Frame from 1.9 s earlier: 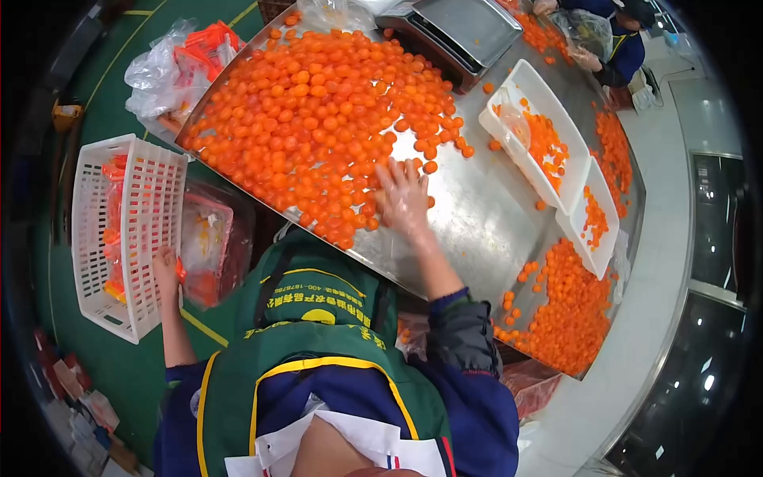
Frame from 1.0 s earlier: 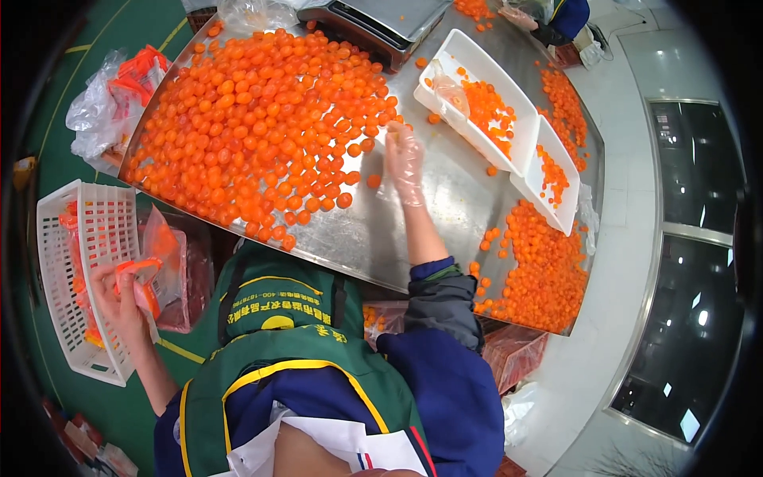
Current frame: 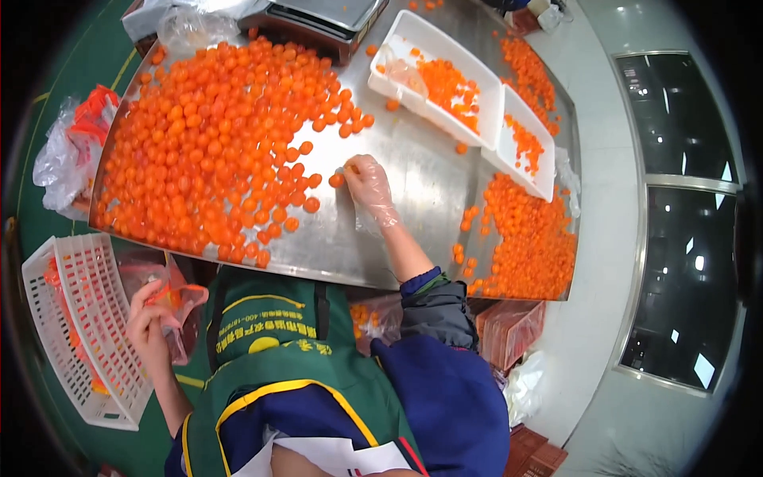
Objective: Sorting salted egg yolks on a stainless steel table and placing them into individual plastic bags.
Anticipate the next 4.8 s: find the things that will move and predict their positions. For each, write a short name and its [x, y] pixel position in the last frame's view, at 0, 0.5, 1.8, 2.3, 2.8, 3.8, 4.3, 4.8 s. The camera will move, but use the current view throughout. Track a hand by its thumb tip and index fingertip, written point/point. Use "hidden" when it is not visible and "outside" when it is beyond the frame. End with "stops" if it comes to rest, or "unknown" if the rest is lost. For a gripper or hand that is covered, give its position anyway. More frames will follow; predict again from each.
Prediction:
clear plastic bag with orange top: [179, 312] [174, 300] [195, 278] [205, 300] [224, 293] [176, 331] [160, 318] [159, 308]
handful of orange egg yolks: [351, 176] [321, 192] [253, 231] [232, 235] [227, 250] [252, 216] [260, 208] [266, 233]
left hand: [158, 312]/[166, 311] [158, 312]/[149, 284] [185, 296]/[174, 258] [198, 280]/[198, 280] [229, 252]/[226, 249] [145, 317]/[144, 312] [129, 315]/[122, 306] [136, 313]/[121, 295]
right hand: [347, 169]/[346, 162] [320, 186]/[320, 182] [274, 196]/[237, 204] [252, 203]/[225, 212] [235, 215]/[214, 226] [277, 189]/[246, 188] [290, 184]/[258, 180] [268, 214]/[257, 206]

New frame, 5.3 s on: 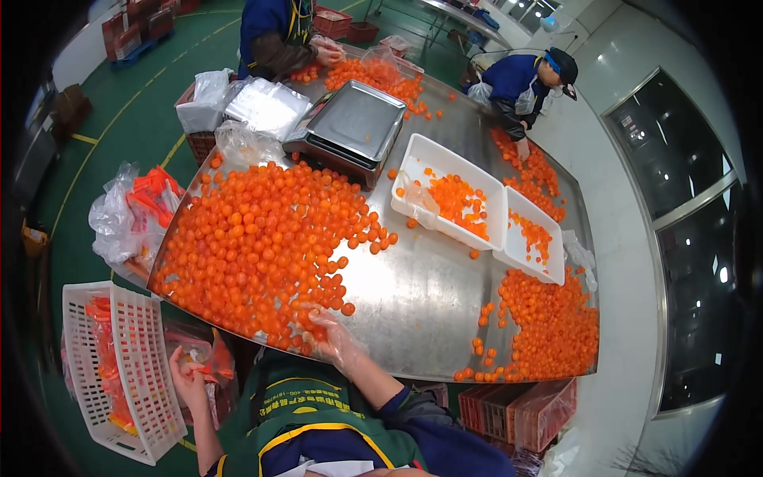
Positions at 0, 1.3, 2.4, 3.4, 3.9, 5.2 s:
clear plastic bag with orange top: [212, 364] [253, 354] [233, 353] [258, 353] [260, 361] [239, 353]
handful of orange egg yolks: [312, 327] [271, 354] hidden hidden hidden hidden
handful of orange egg yolks: hidden hidden [340, 294] [293, 334] [252, 360] hidden
left hand: [197, 370]/[180, 346] [243, 369]/[238, 339] [228, 377]/[215, 346] [243, 368]/[238, 337] [246, 376]/[240, 339] [230, 371]/[221, 338]
right hand: [312, 312]/[304, 303] [283, 315]/[254, 335] [335, 300]/[329, 290] [301, 306]/[275, 312] [256, 340]/[243, 343] [342, 269]/[317, 269]

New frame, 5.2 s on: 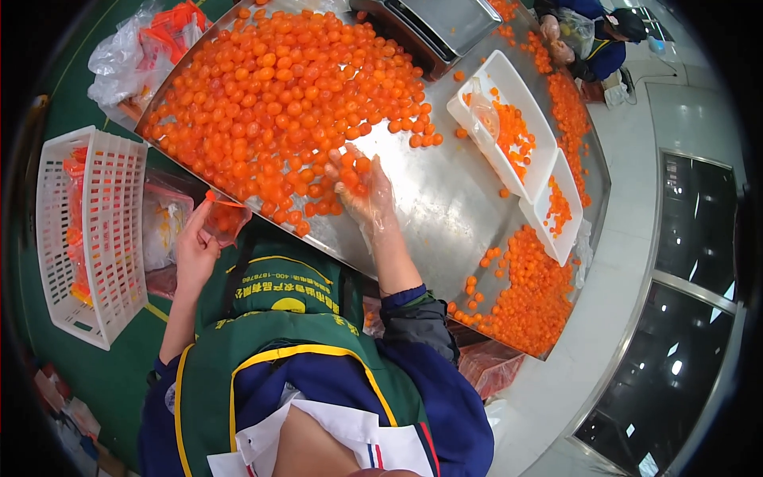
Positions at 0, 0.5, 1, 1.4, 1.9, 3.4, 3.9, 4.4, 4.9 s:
clear plastic bag with orange top: [225, 218] [236, 219] [235, 218] [237, 219] [215, 225] [80, 209] [78, 203] stops
handful of orange egg yolks: [354, 174] [291, 192] [255, 203] [241, 224] hidden hidden hidden hidden hidden
left hand: [210, 241]/[209, 199] [220, 239]/[222, 198] [224, 236]/[220, 195] [227, 237]/[221, 197] [192, 245]/[190, 218] [71, 234]/[74, 226] [112, 247]/[109, 240] [164, 79]/[163, 81] [73, 176]/[67, 170]
right hand: [379, 154]/[348, 144] [320, 162]/[281, 157] [274, 168]/[248, 169] [251, 186]/[231, 193] [316, 160]/[292, 159] [345, 147]/[338, 148] [339, 164]/[329, 164] [380, 177]/[370, 179] [409, 175]/[403, 178]

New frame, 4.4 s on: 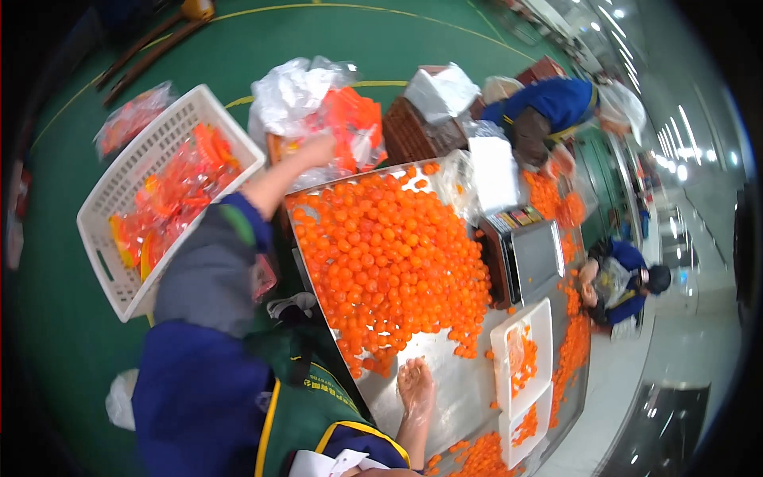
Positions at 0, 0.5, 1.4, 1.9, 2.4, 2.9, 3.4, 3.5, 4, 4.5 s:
clear plastic bag with orange top: hidden hidden hidden hidden [346, 120] [332, 123] [321, 127] [314, 136] [255, 252] [271, 283]
filled plastic bag of egg yolks: [161, 235] [161, 235] [178, 241] [185, 246] hidden hidden hidden hidden hidden hidden
handful of orange egg yolks: hidden hidden hidden hidden hidden hidden hidden hidden [419, 333] [399, 338]
left hand: [329, 159]/[326, 157] [235, 181]/[235, 169] [182, 210]/[180, 205] [202, 252]/[211, 245] [352, 123]/[347, 129] [333, 111]/[320, 117] [313, 106]/[298, 113] [311, 111]/[301, 109] [234, 238]/[242, 239] [254, 282]/[262, 276]
right hand: [426, 366]/[419, 363] [434, 364]/[428, 364] [439, 366]/[432, 368] [430, 370]/[422, 370] [426, 374]/[415, 376] [422, 365]/[413, 365] [385, 313]/[405, 296] [395, 317]/[405, 304] [442, 332]/[431, 314] [425, 342]/[416, 318]

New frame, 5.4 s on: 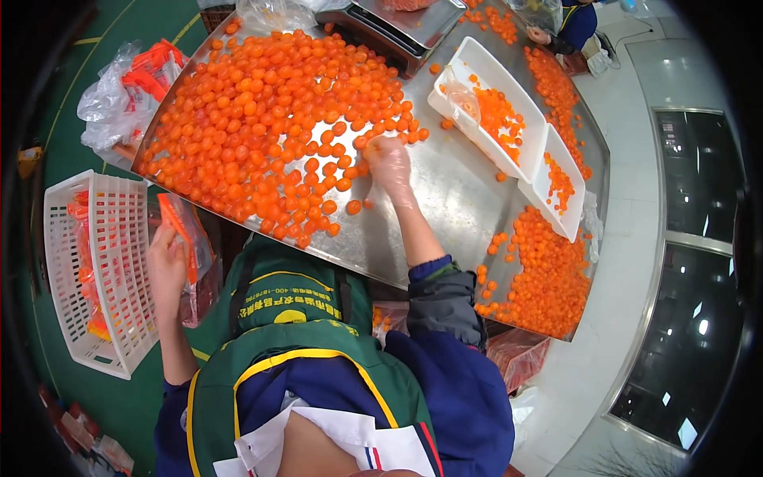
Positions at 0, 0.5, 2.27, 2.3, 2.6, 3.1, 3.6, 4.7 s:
clear plastic bag with orange top: [185, 238] [222, 227] [223, 246] [224, 247] [229, 244] [235, 245] [240, 246] [231, 241]
handful of orange egg yolks: [376, 153] [323, 194] hidden hidden hidden hidden hidden hidden
handful of orange egg yolks: hidden hidden [352, 185] [352, 186] [373, 180] [329, 185] [254, 252] hidden
left hand: [173, 246]/[175, 225] [260, 246]/[239, 213] [216, 268]/[206, 225] [217, 268]/[208, 225] [222, 267]/[215, 224] [227, 264]/[221, 223] [235, 264]/[229, 222] [223, 262]/[213, 226]
right hand: [377, 149]/[377, 144] [356, 167]/[315, 168] [347, 184]/[341, 175] [347, 188]/[340, 179] [386, 176]/[372, 160] [362, 172]/[332, 159] [269, 213]/[247, 226] [310, 142]/[310, 141]

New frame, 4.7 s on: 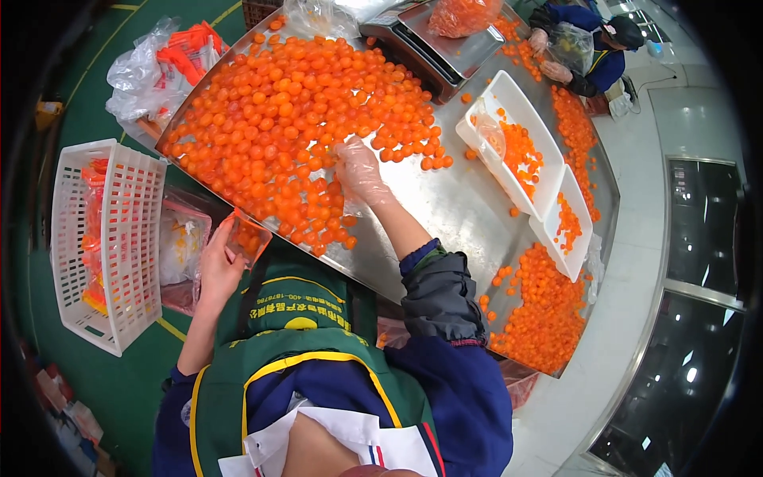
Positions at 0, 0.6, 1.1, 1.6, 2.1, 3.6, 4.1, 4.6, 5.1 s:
clear plastic bag with orange top: [247, 237] [254, 236] [253, 242] [245, 235] [248, 237] [228, 239] [74, 299] [101, 265] [109, 264]
handful of orange egg yolks: [348, 157] [336, 196] [256, 244] hidden hidden hidden hidden hidden hidden
left hand: [235, 258]/[231, 220] [237, 253]/[237, 215] [245, 253]/[243, 214] [233, 256]/[229, 214] [232, 255]/[229, 216] [218, 259]/[218, 231] [53, 314]/[53, 307] [92, 272]/[96, 275] [141, 277]/[121, 276]
right hand: [338, 152]/[339, 152] [367, 172]/[327, 164] [267, 220]/[249, 227] [380, 142]/[386, 141] [381, 151]/[379, 143] [264, 199]/[241, 210] [334, 152]/[318, 164] [317, 153]/[307, 163] [306, 172]/[300, 185]

